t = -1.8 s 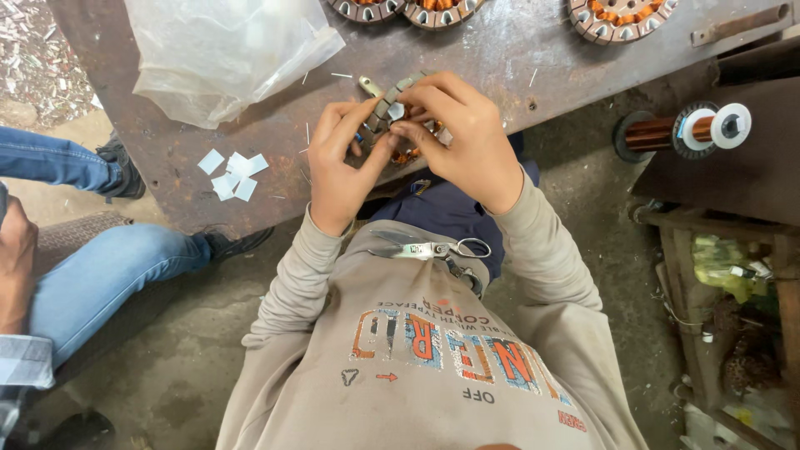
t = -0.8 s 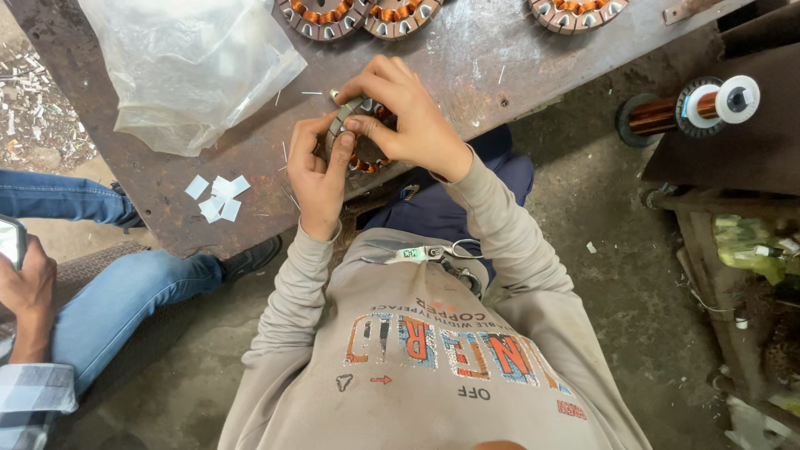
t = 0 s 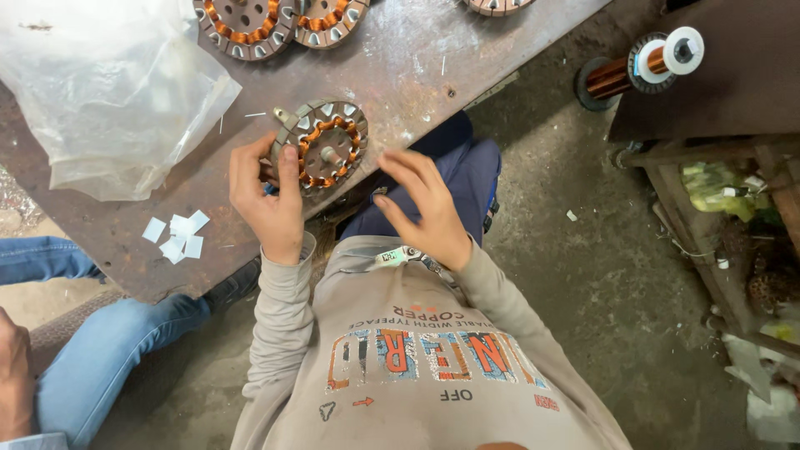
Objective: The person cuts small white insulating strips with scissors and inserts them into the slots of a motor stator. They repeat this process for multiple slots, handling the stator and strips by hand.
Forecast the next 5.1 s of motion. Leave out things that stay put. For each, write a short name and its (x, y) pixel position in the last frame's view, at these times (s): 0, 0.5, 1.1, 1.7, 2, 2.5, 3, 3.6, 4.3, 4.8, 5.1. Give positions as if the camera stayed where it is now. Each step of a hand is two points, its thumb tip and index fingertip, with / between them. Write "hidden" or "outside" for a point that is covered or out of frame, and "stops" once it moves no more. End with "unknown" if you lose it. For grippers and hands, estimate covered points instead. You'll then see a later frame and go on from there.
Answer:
copper-wound motor stator with shaft: (320, 148) (333, 144) (333, 144) (333, 144) (333, 144) (333, 144) (333, 144) (333, 144) (333, 144) (337, 145) (340, 146)
large metal scissors: (410, 256) (407, 253) (434, 260) (334, 243) (332, 237) (336, 236) (401, 256) stops
small white insulating strip: hidden hidden (200, 246) (257, 247) (263, 242) (262, 241) (251, 244) (360, 217) (324, 241) (275, 187) (302, 183)
left hand: (292, 149)/(280, 139) (254, 196)/(218, 177) (210, 234)/(191, 224) (263, 248)/(248, 238) (269, 244)/(260, 237) (269, 243)/(260, 241) (253, 248)/(240, 243) (353, 229)/(353, 215) (323, 238)/(306, 237) (312, 185)/(283, 163) (329, 188)/(304, 160)
right hand: (383, 206)/(385, 169) (429, 273)/(423, 250) (441, 272)/(445, 258) (345, 291)/(352, 257) (327, 277)/(347, 250) (341, 256)/(346, 247) (412, 277)/(417, 251) (368, 223)/(367, 213) (327, 250)/(315, 230) (284, 191)/(277, 183) (311, 184)/(305, 176)

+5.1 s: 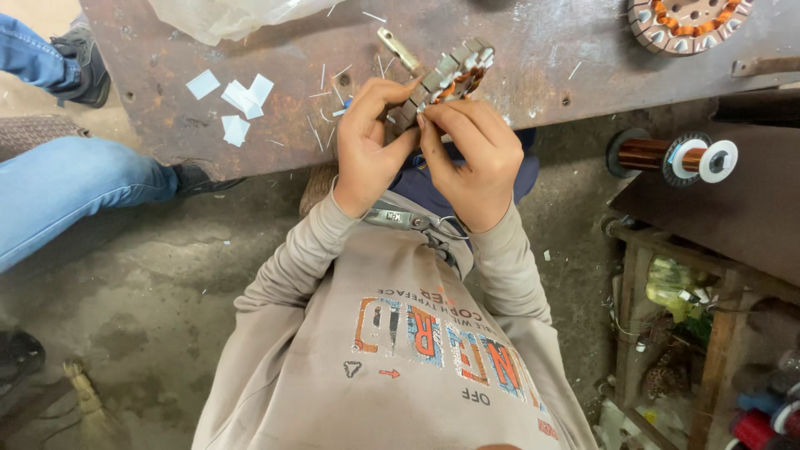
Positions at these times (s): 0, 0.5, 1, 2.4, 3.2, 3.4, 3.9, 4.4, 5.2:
copper-wound motor stator with shaft: (440, 87) (456, 127) (460, 130) (442, 133) (447, 135) (443, 122) (430, 82) (418, 93) (418, 93)
large metal scissors: (415, 222) (415, 222) (415, 222) (415, 222) (415, 222) (415, 222) (415, 222) (408, 235) (351, 195)
small white insulating strip: (420, 114) (454, 153) (463, 156) (446, 143) (454, 145) (455, 116) hidden hidden hidden
small white insulating strip: (235, 130) (235, 130) (235, 130) (235, 130) (235, 130) (235, 130) (238, 135) (252, 140) (304, 177)
left hand: (421, 128)/(419, 87) (421, 152)/(450, 125) (455, 167)/(460, 132) (444, 161)/(437, 121) (445, 161)/(440, 135) (449, 148)/(435, 110) (259, 139)/(240, 121) (253, 148)/(248, 137) (303, 186)/(295, 171)
right hand: (426, 120)/(430, 109) (442, 161)/(472, 146) (466, 157)/(486, 125) (460, 147)/(477, 123) (476, 149)/(479, 130) (477, 132)/(481, 105) (468, 99)/(475, 70) (430, 274)/(434, 249) (339, 252)/(362, 217)

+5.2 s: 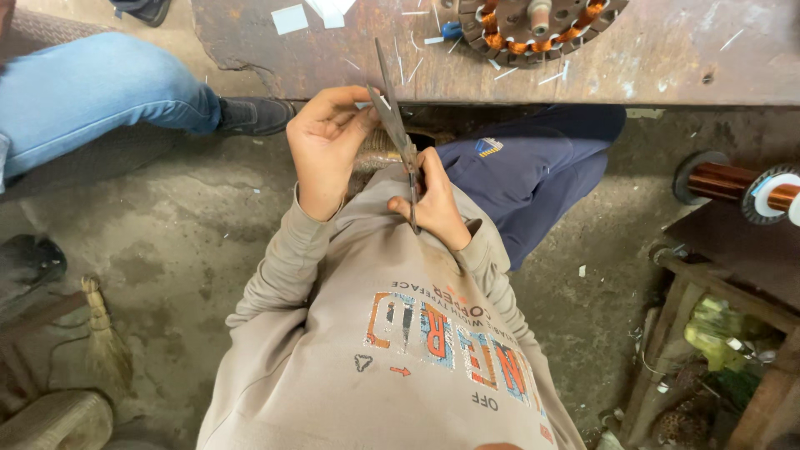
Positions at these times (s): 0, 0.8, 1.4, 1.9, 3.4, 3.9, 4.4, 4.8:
copper-wound motor stator with shaft: (540, 15) (540, 15) (540, 15) (540, 15) hidden (562, 26) (550, 69) (554, 77)
large metal scissors: (406, 148) (409, 149) (463, 223) (457, 221) stops
small white insulating strip: (372, 103) (381, 96) (423, 120) (499, 176) (568, 162) (606, 114) (574, 84) (568, 91)
left hand: (372, 109)/(368, 90) (381, 103)/(374, 90) (412, 131)/(412, 114) (483, 184)/(490, 172) unknown
right hand: (385, 204)/(414, 174) (401, 164)/(423, 172) (476, 256)/(494, 238) (504, 187)/(510, 175) (557, 178)/(576, 170) (588, 135)/(608, 129) (564, 98)/(585, 92) (562, 101)/(590, 90)

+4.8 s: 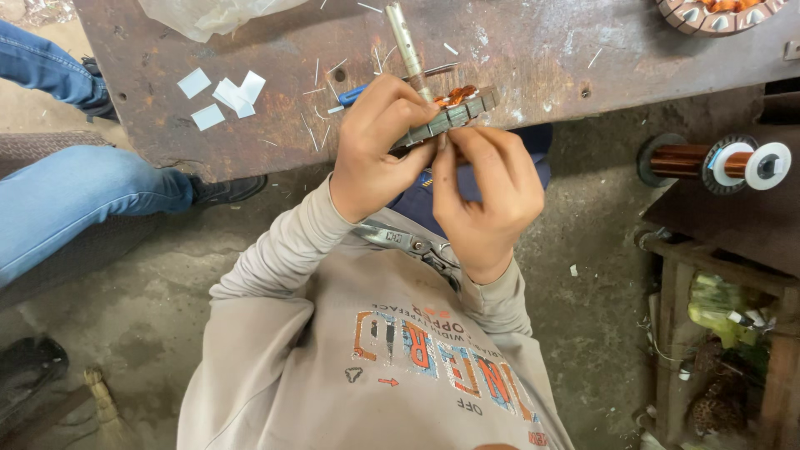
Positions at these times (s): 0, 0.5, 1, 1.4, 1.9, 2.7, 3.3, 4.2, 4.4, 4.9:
copper-wound motor stator with shaft: (444, 119) (432, 112) (419, 106) (410, 74) (425, 78) stops
large metal scissors: (416, 245) (416, 245) (416, 245) (416, 245) (416, 245) (409, 231) (350, 186) (416, 244) (432, 267) (429, 252)
small white insulating strip: (251, 86) (251, 86) (251, 86) (251, 86) (256, 115) (263, 160) (296, 166) (302, 168) (387, 190) (446, 214)
left hand: (435, 132)/(426, 113) (442, 137)/(420, 96) (424, 118)/(401, 91) (396, 53)/(379, 41) (292, 87)/(279, 65) (268, 162)/(258, 144) (303, 170)/(295, 159) (305, 173)/(287, 165) (380, 198)/(377, 176) (436, 219)/(440, 206)
right hand: (447, 141)/(462, 129) (425, 133)/(456, 63) (425, 104)/(436, 76) (407, 36)/(414, 21) (448, 225)/(453, 208) (408, 272)/(428, 257) (328, 230)/(354, 211) (401, 262)/(432, 252) (443, 306)/(455, 275) (452, 225)/(452, 212)

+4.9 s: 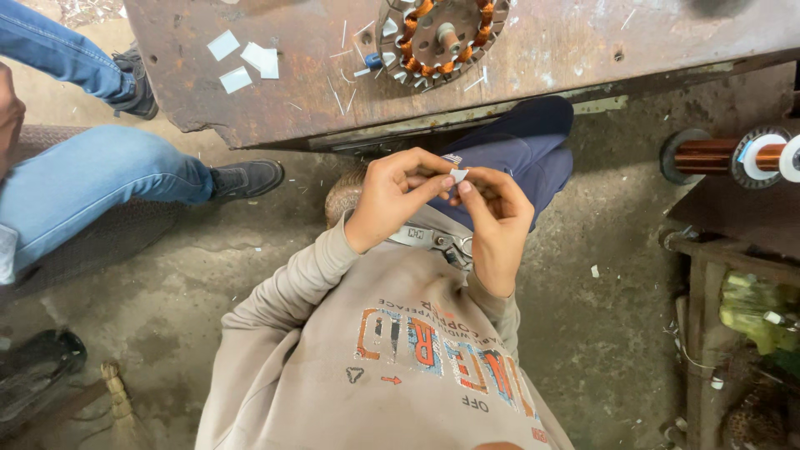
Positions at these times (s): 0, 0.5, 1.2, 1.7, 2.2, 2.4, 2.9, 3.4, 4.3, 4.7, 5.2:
copper-wound motor stator with shaft: (442, 31) (442, 31) (458, 16) (472, 33) (453, 37) (443, 51) (429, 28) (436, 9) stops
large metal scissors: (439, 240) (439, 240) (439, 240) (439, 240) (439, 240) (439, 240) (439, 240) (439, 240) (416, 206) (361, 162) (361, 161)
small white insulating strip: (458, 175) (456, 163) outside outside (485, 13) hidden hidden hidden hidden hidden hidden
small white insulating strip: (235, 79) (235, 79) (235, 79) (235, 79) (235, 79) (235, 79) (235, 79) (235, 79) (301, 115) (316, 122) (328, 126)
left hand: (447, 181)/(451, 168) (452, 170)/(442, 169) outside (448, 12)/outside (464, 55)/(452, 6) (460, 56)/(448, 17) (435, 24)/outside (336, 23)/outside (295, 123)/(285, 106) (312, 119)/(302, 106) (313, 120)/(306, 111)
right hand: (463, 187)/(464, 174) (464, 164)/(466, 158) outside (480, 35)/(498, 35) (475, 42)/outside (460, 46)/(489, 10) (450, 10)/outside (462, 131)/(484, 104) (408, 254)/(431, 222) (344, 215)/(370, 183) (354, 174)/(375, 177)

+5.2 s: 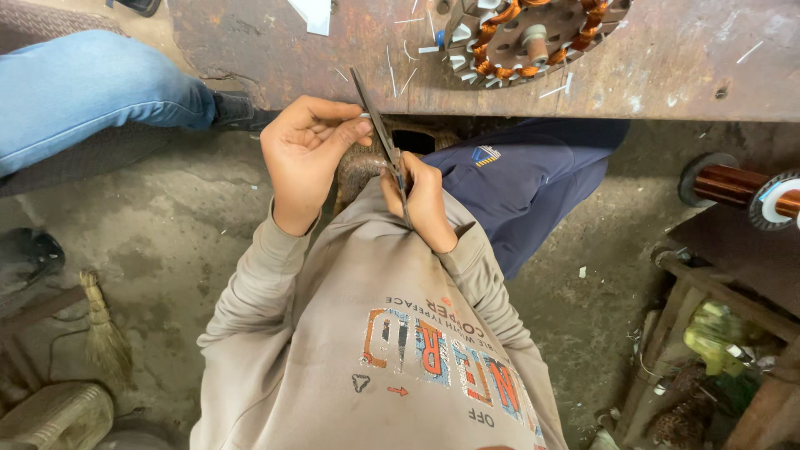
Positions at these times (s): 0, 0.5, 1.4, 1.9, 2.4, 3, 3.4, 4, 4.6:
copper-wound motor stator with shaft: (534, 27) (534, 27) (534, 27) (534, 27) (534, 34) (522, 75) (514, 82) (491, 88) (488, 99)
large metal scissors: (391, 156) (460, 243) (468, 246) stops
small white insulating strip: (365, 116) (360, 116) (488, 202) (477, 199) outside (552, 56) (525, 95) (497, 103) (491, 122)
left hand: (358, 123)/(352, 112) (365, 133)/(356, 112) (492, 220)/(483, 211) (487, 215)/(478, 204) outside (536, 79)/(543, 59) (543, 120)/(543, 58) (526, 123)/(524, 65) (527, 139)/(530, 82)
right hand: (382, 172)/(405, 180) (472, 272)/(487, 252) (508, 214)/(511, 205) (488, 225)/(509, 206) (631, 4)/(642, 12) (557, 104)/(585, 92) (557, 113)/(615, 67) (542, 118)/(565, 62) (524, 134)/(561, 78)

